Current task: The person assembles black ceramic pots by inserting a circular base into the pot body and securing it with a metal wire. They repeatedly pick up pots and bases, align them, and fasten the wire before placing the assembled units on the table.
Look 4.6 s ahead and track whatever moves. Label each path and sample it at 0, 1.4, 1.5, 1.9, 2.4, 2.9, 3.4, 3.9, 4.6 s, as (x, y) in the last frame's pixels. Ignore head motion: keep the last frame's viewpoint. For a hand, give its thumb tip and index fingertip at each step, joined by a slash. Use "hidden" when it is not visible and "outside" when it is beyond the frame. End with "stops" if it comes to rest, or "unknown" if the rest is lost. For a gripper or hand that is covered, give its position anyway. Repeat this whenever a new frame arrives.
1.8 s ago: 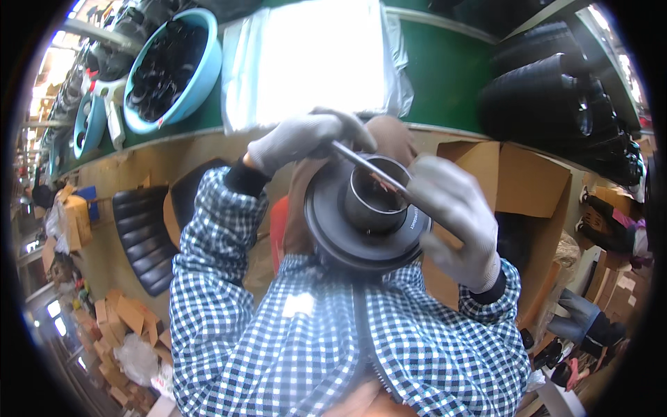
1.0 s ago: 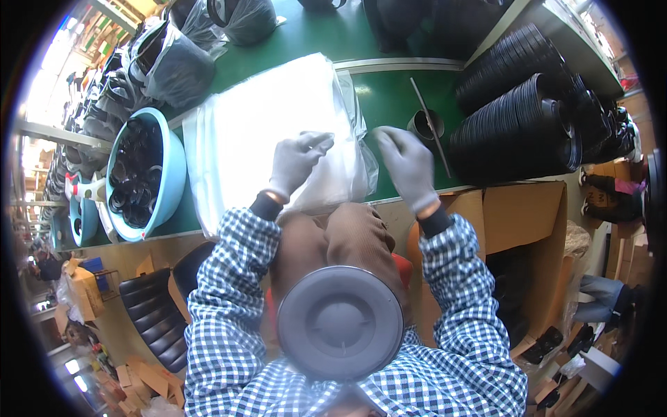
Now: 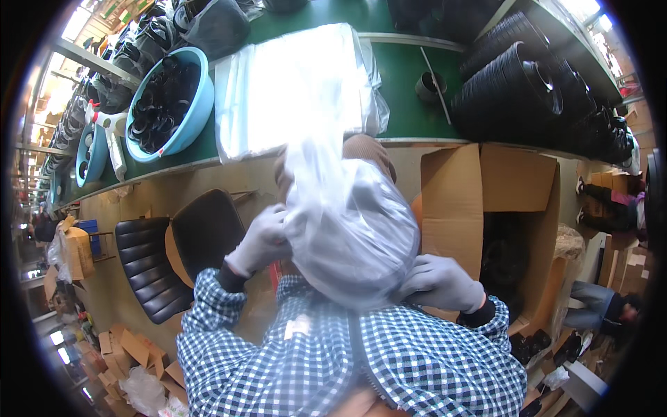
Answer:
black thermos pot: (352, 242) outside (255, 2) stops
clear plastic bag: (342, 221) (256, 5) (256, 7) stops
black thermos pot: hidden outside outside outside outside (361, 13) (287, 175) (268, 172) (283, 148)
round black base: hidden hidden hidden hidden hidden hidden (559, 78) (563, 78) (390, 163)
left hand: (300, 235)/(306, 218) outside outside (330, 54)/(334, 52) (335, 57)/(339, 54) (311, 61)/(315, 50) (300, 171)/(295, 162) (286, 173)/(280, 168) (181, 111)/(194, 86)
right hand: (411, 295)/(403, 288) (434, 171)/(424, 161) (428, 157)/(419, 149) (359, 20)/outside outside (388, 38)/(397, 11) (529, 133)/(526, 115) (582, 88)/(576, 82) (418, 150)/(372, 126)

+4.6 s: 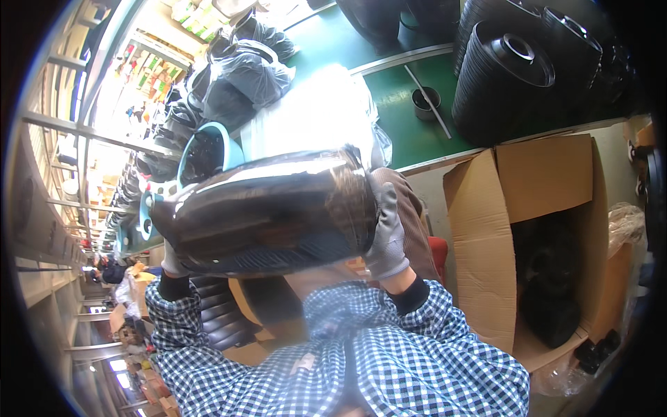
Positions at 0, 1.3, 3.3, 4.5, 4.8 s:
black thermos pot: (266, 212) (255, 190) (254, 206) (280, 207) (298, 218)
round black base: (365, 203) (354, 176) (342, 184) (376, 206) (391, 199)
left hand: (183, 207)/(201, 176) (158, 201)/(163, 185) unknown
right hand: (397, 182)/(357, 169) (341, 209)/(339, 197) (360, 215)/(328, 180) (393, 219)/(342, 184) (381, 209)/(353, 189)

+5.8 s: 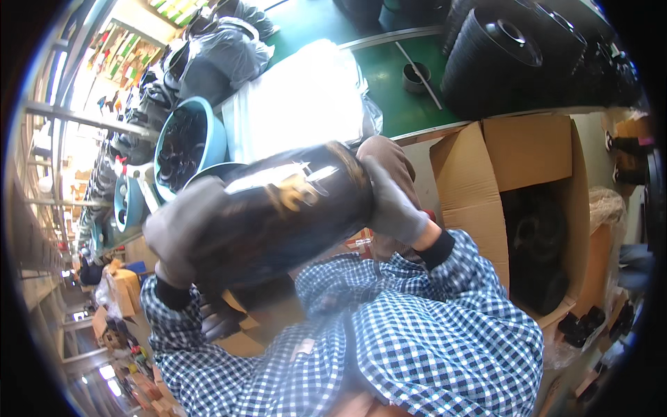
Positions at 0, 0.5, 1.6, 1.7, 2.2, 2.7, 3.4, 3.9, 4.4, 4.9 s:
metal cup wrench with crossbar: (416, 76) (416, 76) (416, 76) (416, 76) (416, 78) (324, 208) (314, 221) (344, 228) (406, 91) (425, 80)
black thermos pot: (273, 214) (286, 197) (384, 157) (376, 168) (350, 227) (352, 245) stops
round black base: (360, 182) (373, 167) hidden hidden (337, 205) (331, 224) (325, 236) (345, 237) (345, 226) (345, 226)
left hand: (215, 226)/(209, 191) (224, 202)/(217, 170) (345, 250)/(270, 132) (329, 256)/(275, 160) (326, 223)/(336, 201) (280, 213)/(281, 163) (283, 200)/(298, 175) (385, 164)/(401, 179) (353, 76)/(353, 73) (349, 114)/(348, 109)
right hand: (351, 205)/(342, 171) (360, 194)/(354, 154) (378, 175)/(378, 145) (392, 157)/(387, 133) (412, 89)/(429, 70) (362, 181)/(338, 172) (376, 214)/(355, 218) (294, 336)/(291, 327) (426, 101)/(431, 106) (361, 94)/(367, 97)

